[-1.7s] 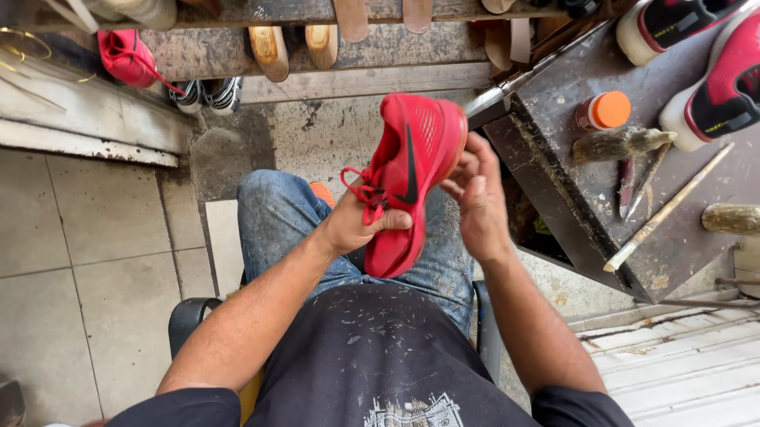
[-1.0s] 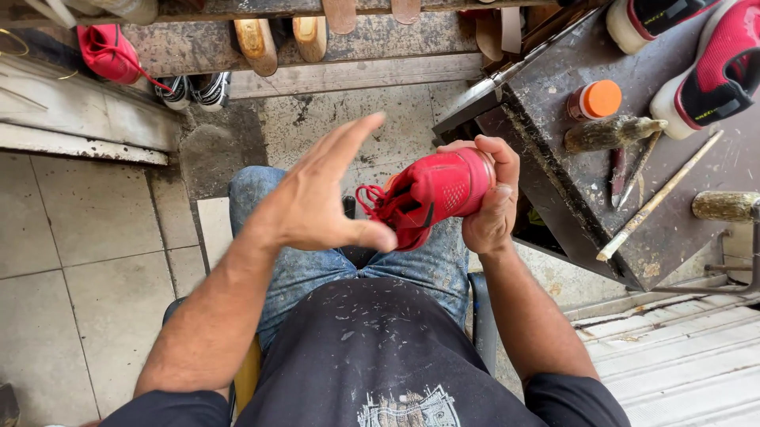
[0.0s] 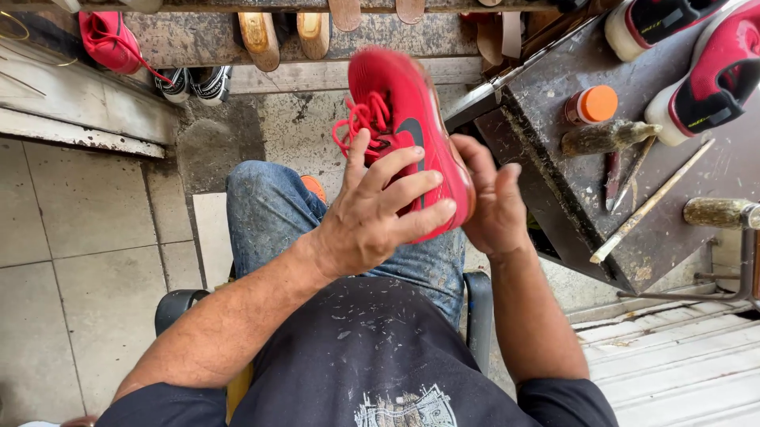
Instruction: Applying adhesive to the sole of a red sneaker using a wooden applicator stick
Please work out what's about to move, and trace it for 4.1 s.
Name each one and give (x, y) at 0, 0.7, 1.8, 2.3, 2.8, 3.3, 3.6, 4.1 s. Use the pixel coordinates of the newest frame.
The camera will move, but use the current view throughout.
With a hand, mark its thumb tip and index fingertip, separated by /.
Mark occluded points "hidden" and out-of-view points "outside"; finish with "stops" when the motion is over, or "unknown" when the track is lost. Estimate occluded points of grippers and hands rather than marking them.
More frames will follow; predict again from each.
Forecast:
red sneaker with black swoosh: (410, 136) (421, 180) (396, 158) (387, 181) (410, 197) (397, 248) (400, 251) (411, 257)
left hand: (426, 212)/(447, 206) (436, 221)/(426, 170) (393, 177)/(307, 87) (401, 149)/(324, 87) (423, 217)/(411, 170) (405, 258)/(398, 212) (413, 269)/(403, 218) (420, 274)/(416, 224)
right hand: (513, 171)/(453, 145) (488, 186)/(415, 170) (440, 221)/(429, 166) (435, 234)/(416, 184) (399, 238)/(384, 210) (444, 221)/(465, 149) (423, 228)/(446, 156) (439, 232)/(489, 160)

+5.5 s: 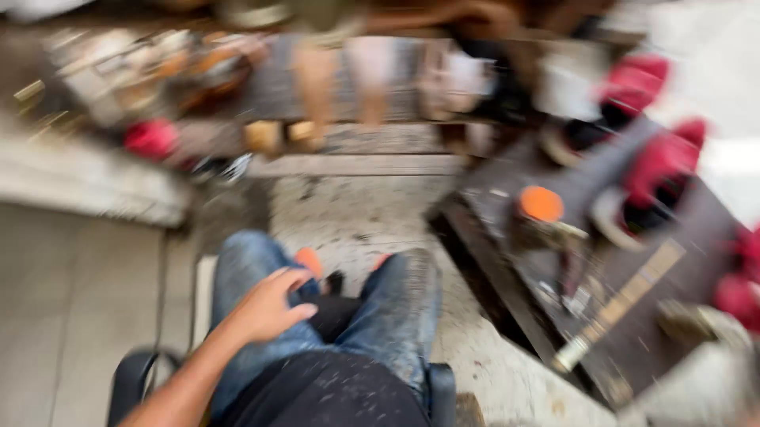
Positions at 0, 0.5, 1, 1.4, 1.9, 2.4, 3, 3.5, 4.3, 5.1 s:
red sneaker with black swoosh: (743, 285) hidden hidden hidden hidden hidden hidden hidden hidden (722, 268)
red sneaker with loose sole: (151, 139) (151, 139) (137, 138) (150, 153) (251, 249) (291, 310) (313, 326) (332, 299) (329, 293) (314, 319)
left hand: (311, 311)/(309, 281) (302, 257)/(298, 232) (159, 153)/(140, 139) (161, 179)/(158, 178) (236, 331)/(227, 320) (293, 287)/(279, 229) (319, 302)/(310, 250) (309, 325)/(293, 321) (308, 262)/(302, 238) (295, 307)/(328, 314)

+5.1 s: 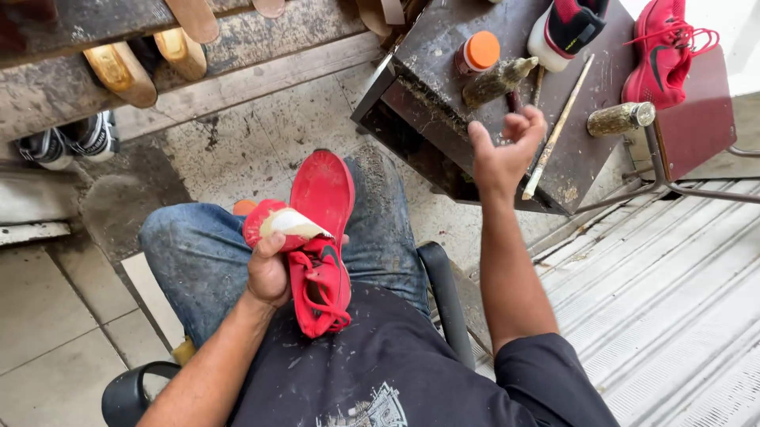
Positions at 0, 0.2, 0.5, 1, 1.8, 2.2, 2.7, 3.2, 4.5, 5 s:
red sneaker with loose sole: (315, 237) (314, 230) (299, 230) (294, 229) (291, 232) (290, 230) (293, 229) (294, 222) (286, 192) (285, 209)
crusty glue squeeze bottle: (496, 82) (495, 78) (502, 88) (378, 149) (371, 127) (369, 159) (369, 144) (416, 171) hidden (445, 239)
left hand: (288, 234)/(324, 228) (287, 231)/(325, 229) (280, 223)/(306, 219) (280, 200)/(311, 193) (277, 200)/(310, 194) (275, 198)/(308, 191) (280, 200)/(312, 192) (284, 208)/(302, 207) (264, 179)/(296, 193) (263, 187)/(298, 200)
right hand: (469, 123)/(521, 107) (469, 92)/(527, 72) (470, 91)/(498, 83) (391, 147)/(371, 126) (384, 115)/(356, 108) (387, 139)/(356, 142) (388, 145)/(361, 127) (401, 197)/(451, 125) unknown

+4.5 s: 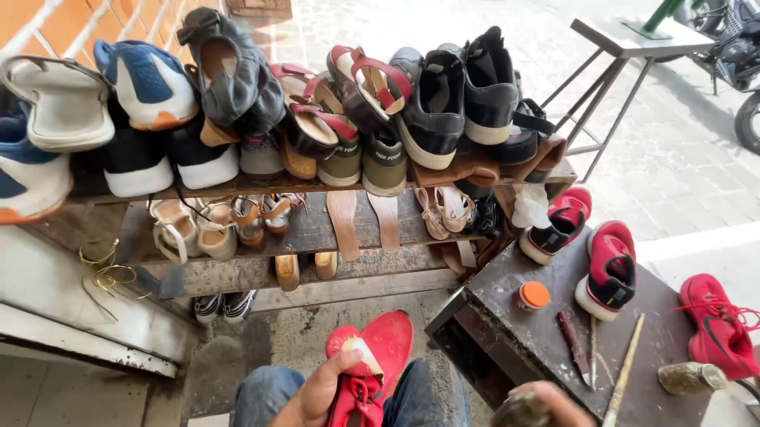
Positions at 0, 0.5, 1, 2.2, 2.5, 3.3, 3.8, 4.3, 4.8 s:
red sneaker with loose sole: (368, 370) (364, 382) (360, 384) (364, 380) (361, 388) (364, 403) (365, 400) (367, 402) (371, 407)
crusty glue squeeze bottle: hidden outside outside (435, 363) (432, 350) (435, 336) (416, 361) (429, 350) (463, 377)
left hand: (357, 355)/(375, 373) (356, 360)/(376, 378) (353, 360)/(371, 374) (377, 359)/(380, 355) (375, 364)/(378, 358) (371, 371)/(387, 373) (367, 369)/(389, 371) (368, 371)/(390, 373) (372, 387)/(383, 387)

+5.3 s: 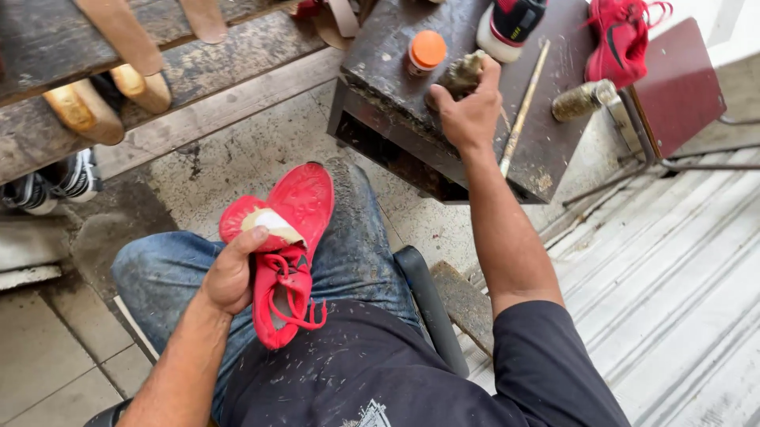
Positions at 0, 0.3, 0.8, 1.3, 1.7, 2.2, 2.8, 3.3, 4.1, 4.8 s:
red sneaker with loose sole: (285, 247) (291, 246) (321, 248) (323, 264) (324, 265) (324, 263) (324, 264) (326, 263) (322, 258) (326, 255)
crusty glue squeeze bottle: (458, 78) (444, 87) stops
long wooden applicator brush: (525, 107) (525, 107) (579, 182) (477, 249) (453, 269) (447, 268) (477, 243) (482, 214) (454, 189) (452, 163)
left hand: (267, 232)/(290, 224) (270, 233)/(293, 224) (315, 232)/(329, 229) (339, 240)/(339, 235) (344, 241)/(342, 235) (340, 240)/(340, 238) (341, 241)/(342, 238) (342, 240)/(342, 236) (338, 233)/(341, 232) (336, 236)/(341, 234)
right hand: (435, 88)/(475, 61) (508, 118)/(519, 105) (544, 184)/(557, 178) (364, 228)/(369, 225) (357, 222)/(358, 233) (366, 209)/(366, 215) (363, 217)/(365, 220) (369, 205)/(377, 208) (340, 217)/(348, 208) (360, 206)/(369, 200)

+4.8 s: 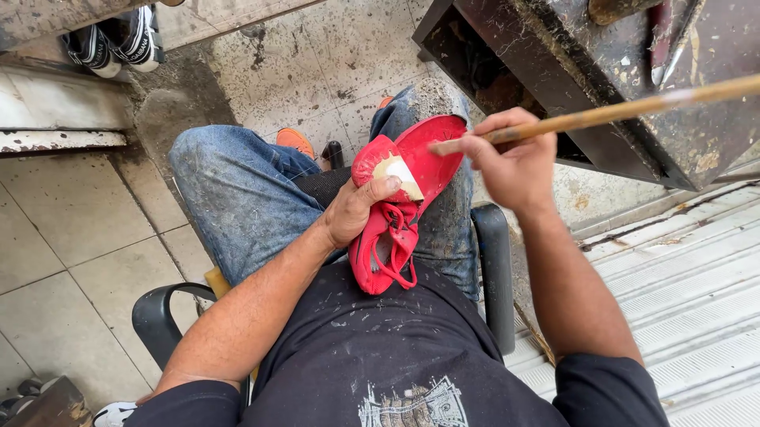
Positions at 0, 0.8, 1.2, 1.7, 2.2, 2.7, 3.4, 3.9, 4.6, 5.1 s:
red sneaker with loose sole: (398, 199) (394, 199) (395, 199) (395, 199) (400, 198) (400, 197) (400, 193) (410, 179) (390, 202) (393, 198)
long wooden applicator brush: (600, 115) (544, 85) (583, 87) (541, 118) (569, 123) (563, 182) (593, 263) (573, 272) (556, 186) (510, 276)
left hand: (417, 181)/(419, 177) (418, 180)/(421, 178) (419, 182)/(419, 178) (406, 176)/(412, 172) (412, 221)/(407, 154) (403, 222)/(409, 157) (403, 214)/(396, 130) (418, 185)/(399, 172) (390, 239)/(387, 218) (393, 230)/(388, 209)
right hand: (452, 147)/(466, 142) (437, 163)/(447, 153) (467, 146)/(479, 143) (424, 187)/(440, 183) (431, 185)/(446, 184) (423, 203)/(438, 201) (444, 172)/(449, 175) (459, 165)/(458, 176) (409, 175)/(409, 178) (434, 170)/(431, 183)

